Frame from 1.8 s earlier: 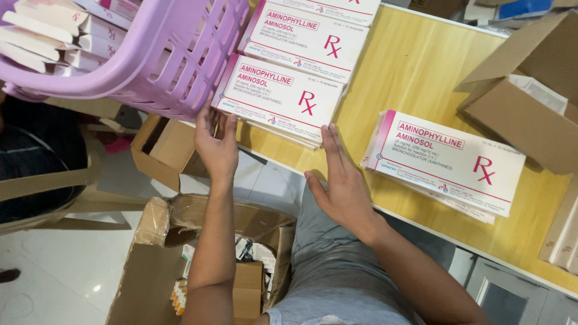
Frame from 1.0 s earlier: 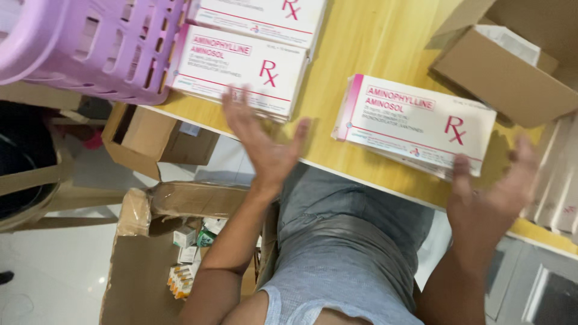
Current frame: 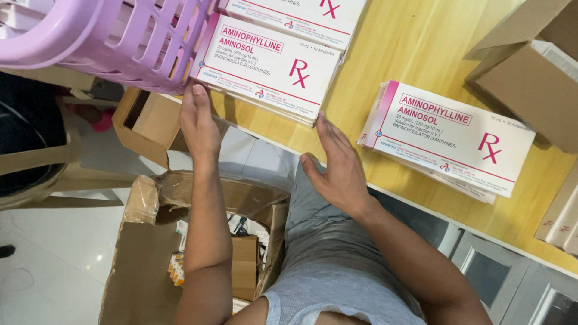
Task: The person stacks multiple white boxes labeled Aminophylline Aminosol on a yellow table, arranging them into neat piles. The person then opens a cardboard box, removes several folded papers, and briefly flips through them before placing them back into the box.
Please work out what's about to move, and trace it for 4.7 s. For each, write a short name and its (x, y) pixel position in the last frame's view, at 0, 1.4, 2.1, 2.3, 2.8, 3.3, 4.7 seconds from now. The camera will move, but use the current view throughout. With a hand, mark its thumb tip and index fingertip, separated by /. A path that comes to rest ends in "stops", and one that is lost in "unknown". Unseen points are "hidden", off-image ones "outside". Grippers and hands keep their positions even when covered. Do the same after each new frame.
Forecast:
white and pink Aminophylline boxes: (453, 138) (394, 56) outside outside outside stops
white and pink Aminophylline boxes: hidden (412, 134) (412, 134) (412, 134) (412, 134) (438, 146) outside
left hand: (196, 88)/(205, 75) (295, 74)/(278, 34) outside outside outside (400, 161)/(389, 100) (248, 18)/outside
right hand: (305, 156)/(324, 113) (475, 120)/(505, 101) outside outside outside (462, 202)/(509, 167) (340, 71)/(353, 24)

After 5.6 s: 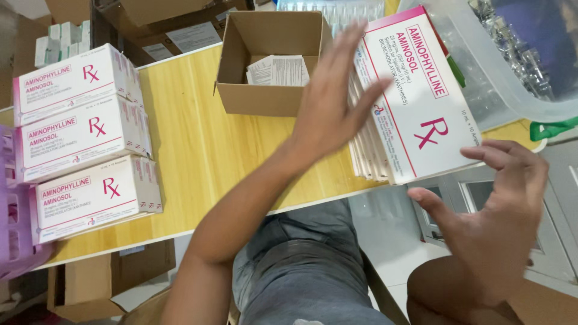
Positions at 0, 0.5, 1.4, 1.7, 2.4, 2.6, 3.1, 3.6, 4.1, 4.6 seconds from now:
white and pink Aminophylline boxes: (417, 95) (417, 105) (86, 215) (92, 200) (79, 203) stops
white and pink Aminophylline boxes: hidden hidden hidden hidden hidden (377, 91) (420, 90) (411, 110) (242, 180) (235, 153)
left hand: (387, 80)/(355, 25) (372, 44)/(361, 34) (45, 250)/(17, 243) (58, 234)/(32, 235) (154, 201)/(81, 191) (257, 156)/(216, 119) (387, 42)/(372, 22) (352, 50)/(348, 23) (205, 184)/(181, 169) (222, 190)/(178, 164)
right hand: (405, 188)/(472, 158) (385, 183)/(488, 164) (154, 232)/(118, 191) (151, 218)/(136, 168) (236, 202)/(230, 172) (353, 180)/(388, 147) (382, 166)/(443, 150) (391, 197)/(459, 184) (291, 217)/(285, 179) (287, 181)/(293, 130)

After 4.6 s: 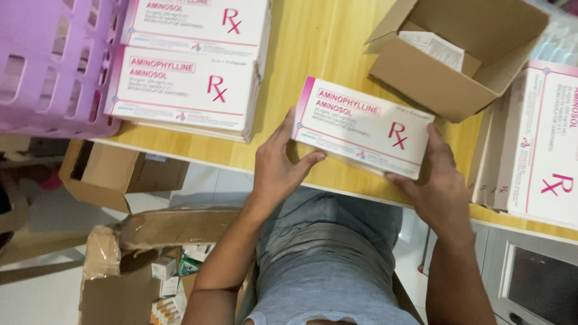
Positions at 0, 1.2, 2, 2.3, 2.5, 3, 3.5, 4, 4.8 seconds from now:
white and pink Aminophylline boxes: (363, 127) outside outside stops
white and pink Aminophylline boxes: hidden (355, 145) (355, 145) (368, 136) (360, 142) (370, 144) (245, 42) (214, 21) (201, 12)
left hand: (323, 156)/(292, 109) outside outside (336, 172)/(329, 117) (330, 171)/(315, 126) (320, 176)/(298, 132) (200, 84)/(144, 14) (181, 58)/outside (473, 216)/(487, 131)
right hand: (389, 178)/(430, 132) (248, 11)/outside (243, 26)/outside (361, 192)/(383, 131) (389, 200)/(408, 154) (412, 200)/(422, 169) (281, 94)/(279, 56) (250, 74)/(243, 48) (513, 235)/outside

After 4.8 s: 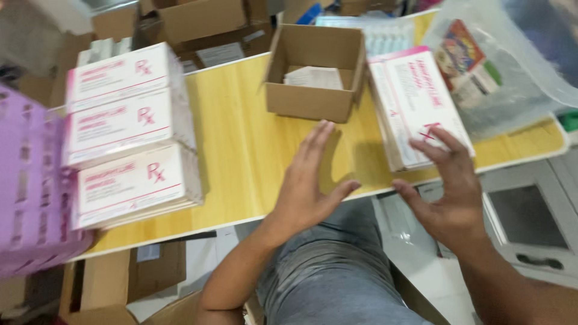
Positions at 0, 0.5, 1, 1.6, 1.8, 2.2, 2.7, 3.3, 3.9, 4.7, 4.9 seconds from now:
white and pink Aminophylline boxes: (421, 107) (424, 109) (439, 133) (346, 179) (299, 176) (272, 166) (186, 181) (121, 191) (127, 184) (115, 184) (115, 184)
white and pink Aminophylline boxes: hidden hidden (404, 101) (404, 101) (404, 101) (404, 101) (404, 101) hidden hidden (416, 102) (418, 103)
left hand: (357, 183)/(329, 122) (420, 173)/(391, 129) (403, 155)/(375, 121) (299, 191)/(277, 162) (263, 194)/(241, 177) (251, 195)/(221, 183) (152, 236)/(102, 229) (87, 228)/(52, 233) (99, 223)/(63, 230) (387, 135)/(381, 102) (391, 129)/(376, 93)
right hand: (397, 184)/(416, 141) (404, 172)/(473, 140) (432, 191)/(505, 164) (390, 237)/(434, 168) (354, 222)/(372, 154) (322, 186)/(335, 142) (240, 205)/(248, 147) (167, 216)/(162, 174) (171, 215)/(161, 174) (390, 167)/(434, 138) (394, 162)/(446, 133)

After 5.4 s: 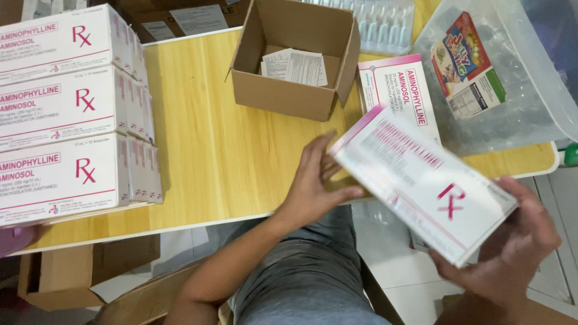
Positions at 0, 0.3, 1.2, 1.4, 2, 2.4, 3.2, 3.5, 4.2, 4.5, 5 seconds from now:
white and pink Aminophylline boxes: (423, 185) (305, 204) (222, 199) (108, 135) (51, 72) (51, 60) (55, 49) stops
white and pink Aminophylline boxes: (399, 95) (399, 95) (399, 95) (399, 95) (399, 95) (399, 95) (399, 95) (399, 95) (418, 129) (415, 169) (291, 184)
left hand: (361, 193)/(331, 131) (257, 222)/(237, 185) (149, 272)/(94, 253) (29, 234)/outside outside outside (277, 195)/(271, 146) (375, 173)/(367, 123) (406, 102)/(369, 63) (368, 182)/(343, 134) (264, 215)/(220, 179)
right hand: (422, 242)/(525, 201) (336, 252)/(359, 186) (291, 223)/(300, 180) (210, 164)/(204, 122) (112, 90)/(116, 53) (112, 85)/(116, 50) (291, 199)/(283, 152) (375, 192)/(444, 156) (382, 188)/(438, 162) (426, 232)/(456, 181) (340, 214)/(324, 162)

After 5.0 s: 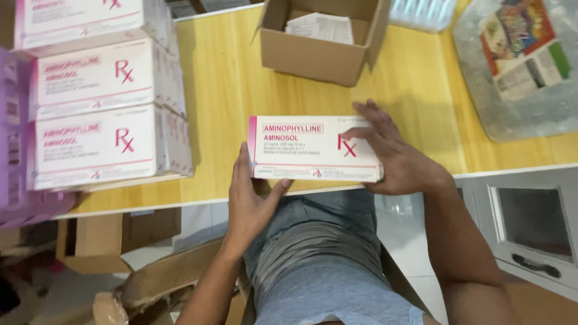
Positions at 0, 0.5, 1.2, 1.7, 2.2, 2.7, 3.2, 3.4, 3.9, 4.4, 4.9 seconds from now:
white and pink Aminophylline boxes: (316, 149) (286, 151) (101, 79) (84, 65) stops
white and pink Aminophylline boxes: hidden hidden (319, 156) (319, 156) (312, 147) (229, 161) (58, 169) (58, 165) (80, 151) (72, 150) (72, 150)
left hand: (287, 179)/(244, 141) (241, 194)/(193, 160) (46, 120)/outside (40, 117)/outside (269, 197)/(232, 151) (217, 209)/(147, 193) (68, 194)/outside (72, 193)/(5, 201) (106, 179)/(26, 194) (180, 182)/(73, 195) (267, 135)/(192, 109)
right hand: (362, 183)/(351, 129) (334, 184)/(348, 131) (148, 111)/(127, 57) (142, 101)/(141, 83) (329, 173)/(348, 112) (289, 185)/(303, 129) (143, 186)/(135, 153) (151, 184)/(143, 149) (167, 123)/(182, 90) (151, 4)/outside (277, 70)/outside

